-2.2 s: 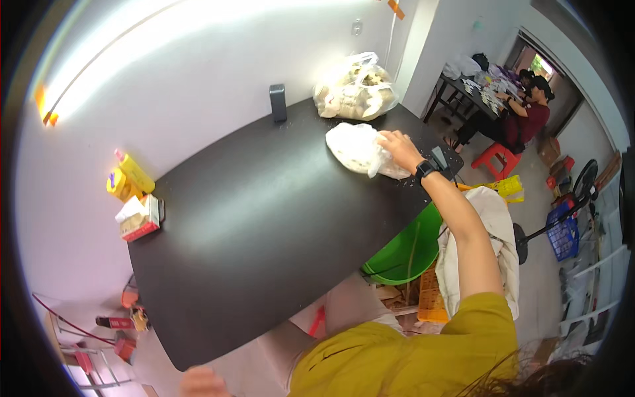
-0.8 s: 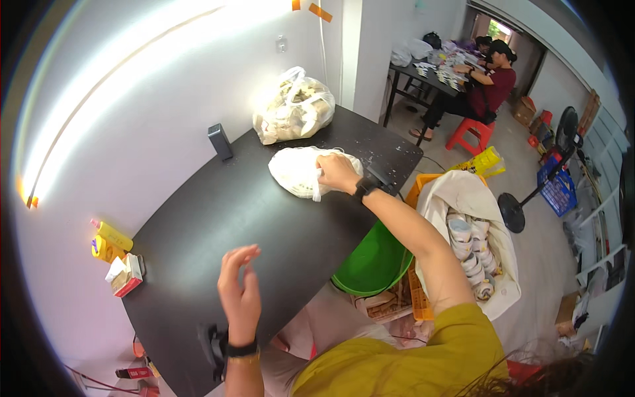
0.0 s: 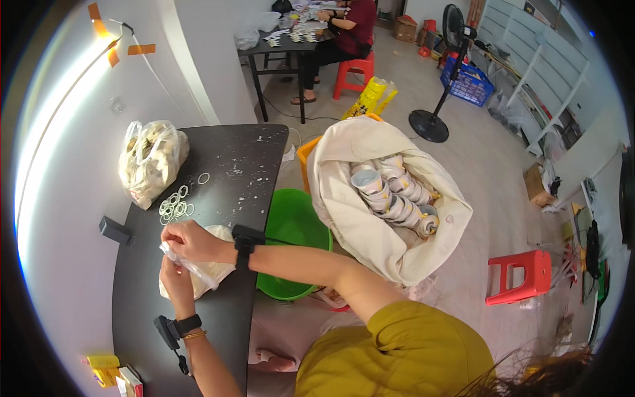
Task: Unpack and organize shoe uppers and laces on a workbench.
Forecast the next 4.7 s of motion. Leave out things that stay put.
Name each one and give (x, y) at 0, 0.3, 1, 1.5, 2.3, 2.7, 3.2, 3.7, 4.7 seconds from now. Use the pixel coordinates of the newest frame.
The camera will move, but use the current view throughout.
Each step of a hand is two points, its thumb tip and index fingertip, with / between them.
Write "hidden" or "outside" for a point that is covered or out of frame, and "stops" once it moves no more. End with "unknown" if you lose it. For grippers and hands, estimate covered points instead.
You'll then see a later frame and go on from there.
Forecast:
white plastic bag of laces: (201, 268) (201, 265) (174, 251) (184, 235) (181, 249) (172, 249) (181, 280) (187, 280) (198, 263)
left hand: (180, 262)/(177, 256) (168, 259)/(167, 255) (134, 258)/(139, 271) (111, 289)/(122, 293) (151, 255)/(138, 252) (127, 289)/(134, 286) (142, 301)/(144, 292) (151, 304)/(152, 297) (161, 309)/(164, 298)
right hand: (169, 247)/(167, 247) (162, 228)/(157, 224) (172, 191)/(168, 191) (182, 173)/(177, 172) (167, 193)/(162, 191) (180, 177)/(171, 172) (176, 255)/(175, 251) (209, 257)/(196, 252) (230, 208)/(231, 201)

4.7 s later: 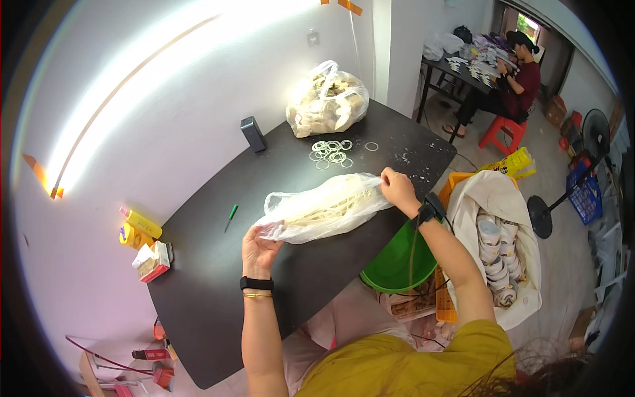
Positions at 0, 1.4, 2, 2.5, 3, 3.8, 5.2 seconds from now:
white plastic bag of laces: (325, 208) (329, 179) stops
green plastic basin: (399, 260) (399, 260) (404, 265) (414, 257) (397, 254) hidden hidden
single white lace: hidden hidden hidden hidden (385, 265) (339, 312) (286, 206)
left hand: (261, 222)/(270, 216) (285, 246)/(284, 232) (394, 285)/(390, 282) (369, 289)/(364, 281) (393, 286)/(395, 277) (352, 333)/(356, 321) (296, 309)/(282, 288)
right hand: (378, 183)/(383, 178) (426, 279)/(429, 278) (414, 304)/(408, 299) (420, 315)/(419, 304) (399, 298)/(396, 294) (330, 258)/(331, 258) (369, 321)/(364, 317)

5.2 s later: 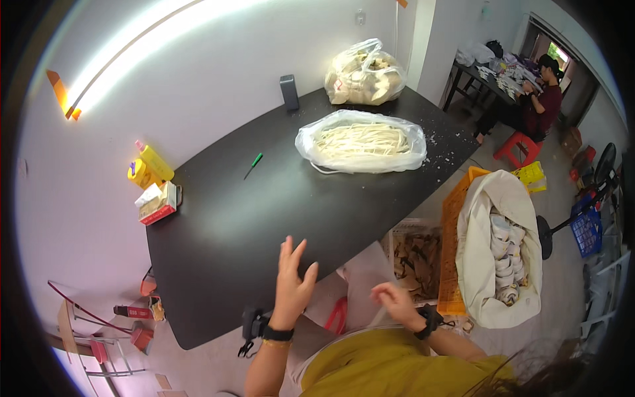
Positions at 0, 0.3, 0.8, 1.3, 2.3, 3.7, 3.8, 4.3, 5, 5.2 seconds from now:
red plastic stool: (337, 315) (343, 309) hidden hidden (401, 318) stops
left hand: (311, 265)/(301, 240) (238, 280)/(231, 265) (240, 311)/(232, 302) (239, 298)/(231, 287) (123, 258)/(121, 249) (172, 187)/(163, 170) (172, 185)/(163, 167) (350, 186)/(363, 161) (456, 267)/(466, 259) (463, 258)/(475, 246)
right hand: (378, 295)/(373, 291) (333, 325)/(334, 321) (340, 318)/(339, 312) (349, 305)/(348, 298) (267, 153)/(258, 146) (271, 214)/(271, 195) (286, 222)/(287, 200) (489, 270)/(491, 270) (446, 281)/(454, 274) (435, 290)/(443, 282)

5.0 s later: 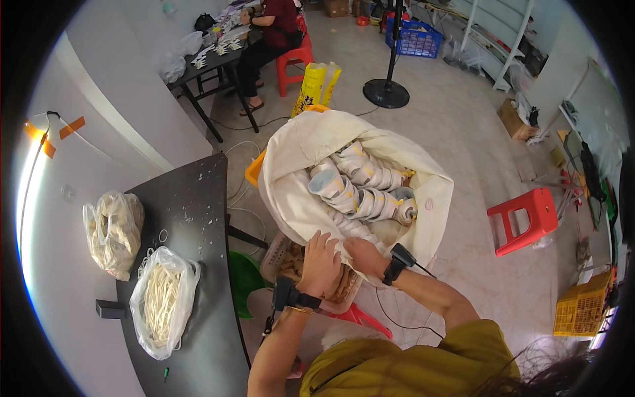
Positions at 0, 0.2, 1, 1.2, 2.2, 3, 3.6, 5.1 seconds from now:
cream canvas sack: (355, 192) (354, 201) (352, 211) (352, 211) (352, 211) (352, 211) (352, 211) (354, 218)
stack of white shoe uppers: (359, 201) (359, 201) (365, 224) (368, 225) (369, 239) (215, 354) (133, 345) (121, 327)
left hand: (337, 256)/(335, 240) (334, 240)/(329, 218) (350, 237)/(341, 212) (352, 245)/(337, 209) (359, 250)/(343, 223) (220, 366)/(180, 356) (142, 362)/(134, 355) (333, 289)/(338, 285)
right hand: (349, 260)/(347, 250) (351, 278)/(347, 267) (408, 241)/(414, 206) (401, 234)/(411, 213) (387, 265)/(403, 228) (270, 340)/(218, 275) (122, 329)/(114, 301) (385, 311)/(385, 304)

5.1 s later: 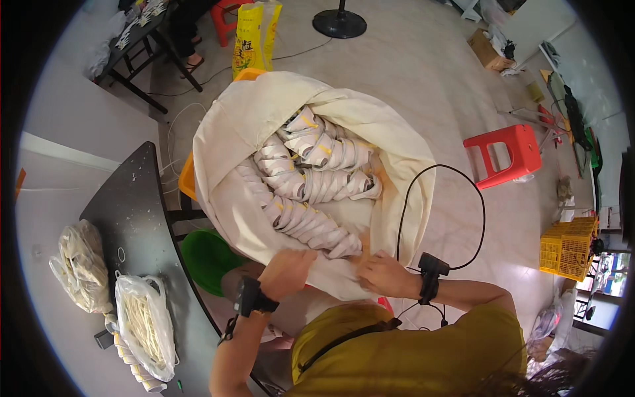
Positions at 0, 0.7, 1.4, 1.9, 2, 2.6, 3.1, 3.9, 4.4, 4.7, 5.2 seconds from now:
long stack of white shoe uppers: (296, 217) (299, 220) (281, 215) (286, 208) (273, 212) (285, 209) (282, 199) (178, 355) (150, 371) (145, 350) (134, 353)
left hand: (302, 269)/(307, 264) (287, 209)/(266, 187) (252, 147)/(241, 134) (249, 150)/(243, 135) (243, 153)/(237, 139) (259, 165)/(247, 149) (248, 154)/(245, 157) (117, 330)/(117, 316) outside (169, 379)/(174, 388) (160, 355)/(142, 342)
right hand: (363, 284)/(362, 276) (346, 259)/(344, 218) (332, 260)/(334, 215) (333, 263)/(339, 219) (331, 263)/(336, 219) (320, 254)/(327, 212) (329, 248)/(331, 201) (342, 352)/(247, 324) (138, 332)/(118, 346) (135, 316)/(108, 321) (262, 232)/(256, 225)

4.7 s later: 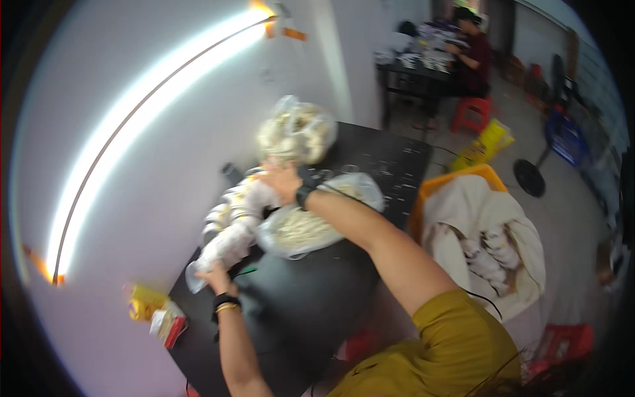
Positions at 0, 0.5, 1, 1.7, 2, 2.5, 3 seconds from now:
cream canvas sack: (484, 246) (484, 246) (474, 249) (474, 242) (469, 255) stops
long stack of white shoe uppers: (238, 226) (226, 219) stops
short stack of white shoe uppers: (501, 246) (501, 246) (501, 246) (501, 246) (489, 235) (489, 235) (457, 189)
left hand: (214, 261)/(198, 270) (318, 234)/(309, 215) (448, 225)/(446, 223) (458, 208)/(459, 195) (481, 218)/(472, 208) (481, 232)/(472, 235) (438, 187)/(426, 192)
right hand: (280, 205)/(254, 179) (452, 244)/(449, 240) (481, 195)/(480, 187) (504, 256)/(506, 252) (492, 271)/(508, 265) (480, 263)/(502, 250) (465, 223)/(486, 179)

